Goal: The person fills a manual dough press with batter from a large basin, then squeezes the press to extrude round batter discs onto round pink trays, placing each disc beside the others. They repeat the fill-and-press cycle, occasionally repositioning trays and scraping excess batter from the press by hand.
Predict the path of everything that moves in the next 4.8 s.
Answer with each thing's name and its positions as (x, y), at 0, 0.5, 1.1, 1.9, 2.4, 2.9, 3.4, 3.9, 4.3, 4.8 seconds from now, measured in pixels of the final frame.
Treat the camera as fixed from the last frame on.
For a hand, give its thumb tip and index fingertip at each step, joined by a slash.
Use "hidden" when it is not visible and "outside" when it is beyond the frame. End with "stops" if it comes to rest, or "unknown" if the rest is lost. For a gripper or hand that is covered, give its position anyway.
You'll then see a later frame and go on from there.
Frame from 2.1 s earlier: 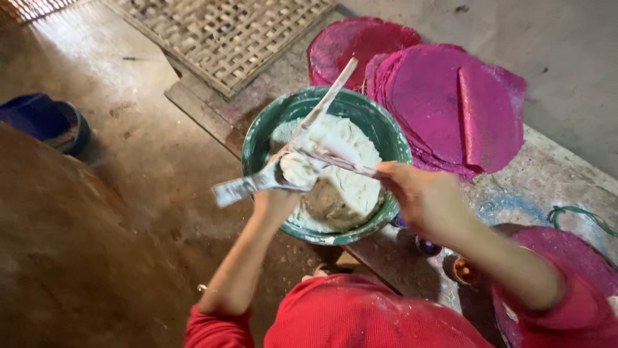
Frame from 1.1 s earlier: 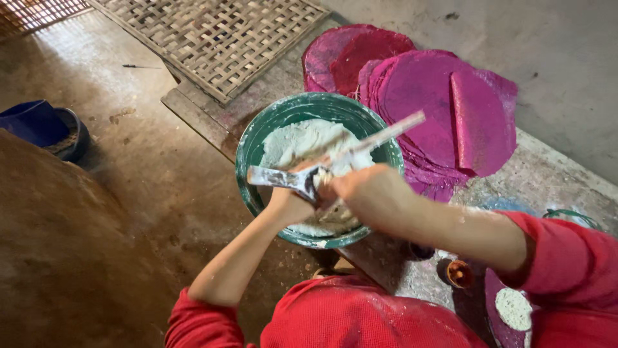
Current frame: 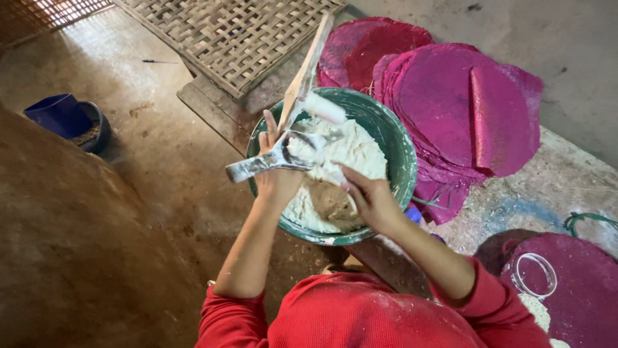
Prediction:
wooden dough press with brass barrel: (290, 150) (420, 193) outside outside (609, 287) (595, 289) (585, 264) (598, 275) (615, 278) outside
white ring mold: (535, 276) (535, 276) (535, 276) (535, 276) (535, 276) (535, 276) (535, 276) (535, 276) (535, 276) (548, 283)
left hand: (303, 159)/(292, 134) (395, 231)/(412, 208) outside (613, 238)/outside (564, 194)/(589, 191) (547, 197)/(565, 202) (562, 179)/(579, 185) (571, 186)/(591, 194) (593, 187)/outside (520, 295)/(574, 261)
right hand: (345, 185)/(338, 165) (519, 199)/(516, 127) outside outside outside/(617, 340) outside outside/(585, 318) outside/(603, 335) outside outside

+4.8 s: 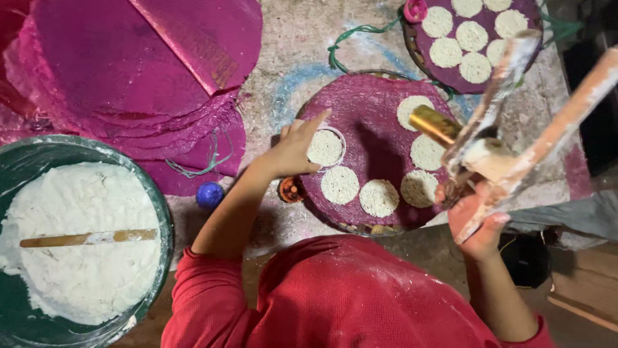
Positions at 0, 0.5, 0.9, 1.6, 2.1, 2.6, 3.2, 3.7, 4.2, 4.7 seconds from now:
wooden dough press with brass barrel: (488, 157) (546, 203) (422, 181) (397, 147) (386, 144) (397, 138) (487, 142) (559, 193) (388, 306) (225, 320)
white ring mold: (325, 147) (383, 159) (379, 165) (379, 165) (379, 165) (379, 165) (384, 163) (372, 118) (357, 111) (357, 111)
left hand: (321, 172)/(328, 109) (374, 178)/(392, 123) (336, 101)/(404, 86) (328, 101)/(337, 107) (318, 88)/(330, 94) (325, 81)/(340, 86) (393, 169)/(368, 133) (386, 136)/(367, 87) (368, 334)/(408, 286) (193, 304)/(200, 276)
right hand: (508, 217)/(474, 185) (559, 271)/(534, 208) (464, 196)/(438, 217) (431, 159)/(450, 181) (418, 157)/(416, 177) (431, 150)/(433, 166) (520, 203)/(467, 183) (566, 239)/(522, 217) (436, 308)/(441, 252) outside/(295, 322)

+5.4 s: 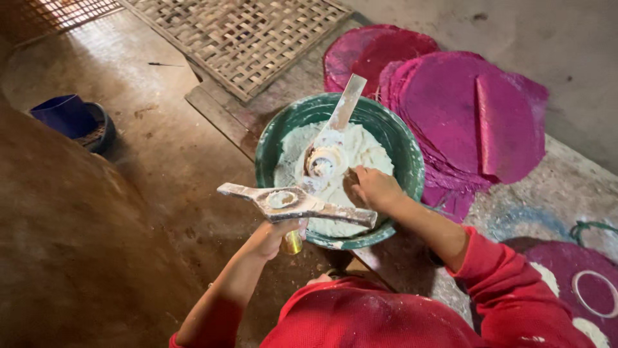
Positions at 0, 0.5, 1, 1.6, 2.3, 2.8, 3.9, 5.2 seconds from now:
wooden dough press with brass barrel: (299, 193) (294, 184) (300, 173) (313, 152) (262, 154) (250, 139) (305, 173) (326, 173)
flat wooden spatula: (350, 174) (359, 161) (371, 132) (359, 153) (357, 180) (326, 169) (352, 171) (354, 181)
left hand: (300, 221)/(305, 215) (293, 218)/(306, 201) (292, 203)/(303, 191) (324, 182)/(324, 168) (283, 153)/(268, 134) (271, 140)/(228, 118) (321, 180)/(313, 151) (347, 184)/(337, 149)
right hand: (353, 187)/(357, 172) (372, 172)/(362, 159) (395, 147)/(386, 132) (360, 171)/(360, 162) (404, 194)/(381, 177) (354, 185)/(339, 170) (385, 172)/(375, 180) (391, 190)/(378, 176)

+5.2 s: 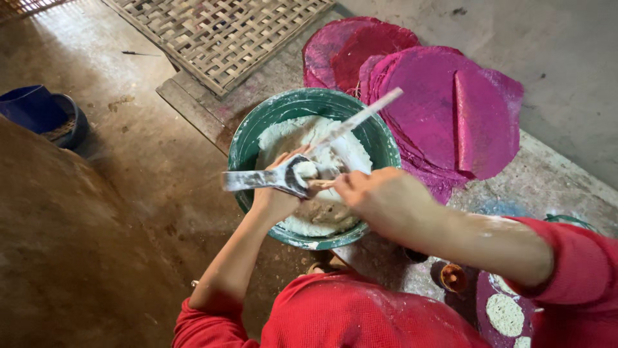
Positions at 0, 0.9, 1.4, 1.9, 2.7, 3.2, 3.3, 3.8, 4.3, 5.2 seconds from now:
wooden dough press with brass barrel: (297, 174) (261, 138) (454, 251) outside outside outside outside outside outside (596, 301)
flat wooden spatula: (323, 183) (315, 185) (324, 174) (333, 164) stops
white ring mold: (568, 298) (568, 298) (568, 298) (568, 298) (568, 298) (568, 298) (568, 298) (544, 301) (533, 298) (533, 298)
round woven tray with pink liner: (536, 304) (536, 304) (536, 304) (536, 304) (534, 330) (558, 334) (552, 331) (545, 330) stops
left hand: (319, 185)/(309, 149) (275, 149)/(269, 131) (421, 278)/(435, 247) outside (515, 245)/(535, 239) (480, 299)/(503, 260) (491, 309)/(519, 265) (511, 312)/(539, 270) (601, 254)/outside (553, 219)/(564, 224)
right hand: (359, 193)/(346, 179) (346, 202)/(332, 182) (593, 259)/(517, 187) outside outside outside outside outside outside outside

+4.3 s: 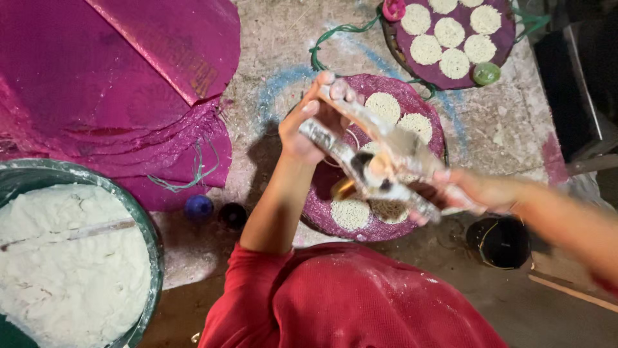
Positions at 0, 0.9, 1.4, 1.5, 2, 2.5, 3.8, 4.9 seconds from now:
wooden dough press with brass barrel: (381, 164) (361, 121) (352, 129) (363, 124) (352, 118) (454, 143) (448, 160) (330, 161)
white ring mold: (339, 148) (339, 148) (339, 148) (339, 148) (339, 148) (342, 150) (319, 186) (319, 185)
left hand: (305, 109)/(330, 74) (287, 74)/(296, 71) (276, 75)/(290, 72) (282, 74)/(298, 70) (271, 57)/(297, 57) (346, 176)/(335, 122) (330, 203)/(299, 149) (228, 134)/(256, 145)
right hand: (432, 174)/(404, 194) (390, 127)/(405, 156) (380, 136)/(392, 168) (386, 132)/(397, 160) (379, 132)/(379, 146) (488, 204)/(434, 167) (472, 204)/(429, 189) (360, 166)/(385, 171)

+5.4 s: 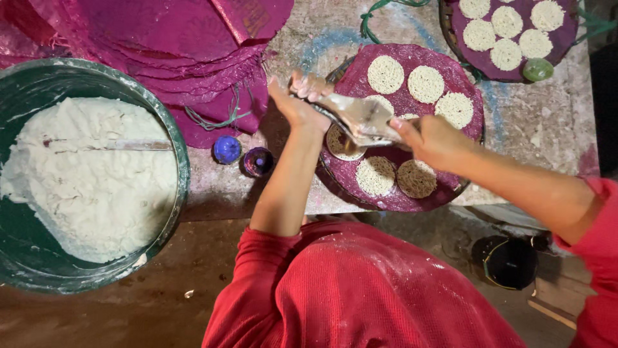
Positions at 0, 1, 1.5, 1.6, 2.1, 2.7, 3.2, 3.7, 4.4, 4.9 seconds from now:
wooden dough press with brass barrel: (362, 121) (379, 95) (434, 119) (447, 124) (489, 135) (493, 139) (491, 129) (280, 41) (236, 73) (236, 73)
white ring mold: (346, 140) (346, 140) (347, 138) (348, 139) (347, 139) (347, 139) (347, 138) (316, 196) (298, 187) (298, 187)
round woven tray with pink liner: (401, 128) (401, 128) (401, 128) (401, 128) (401, 128) (401, 128) (401, 128) (401, 128) (401, 128) (461, 86)
left hand: (270, 73)/(294, 87) (324, 111)/(322, 100) (349, 167)/(336, 108) (350, 162)/(339, 110) (354, 121)/(351, 119) (340, 150)/(353, 136) (351, 164)/(344, 104) (317, 218)/(305, 167) (300, 146)/(297, 125) (384, 63)/(379, 57)
right hand: (392, 120)/(408, 147) (418, 108)/(415, 133) (467, 162)/(424, 158) (477, 166)/(433, 161) (504, 176)/(462, 168) (507, 177)/(469, 163) (505, 168)/(467, 158) (290, 82)/(310, 63) (488, 120)/(500, 109) (539, 117)/(540, 103)

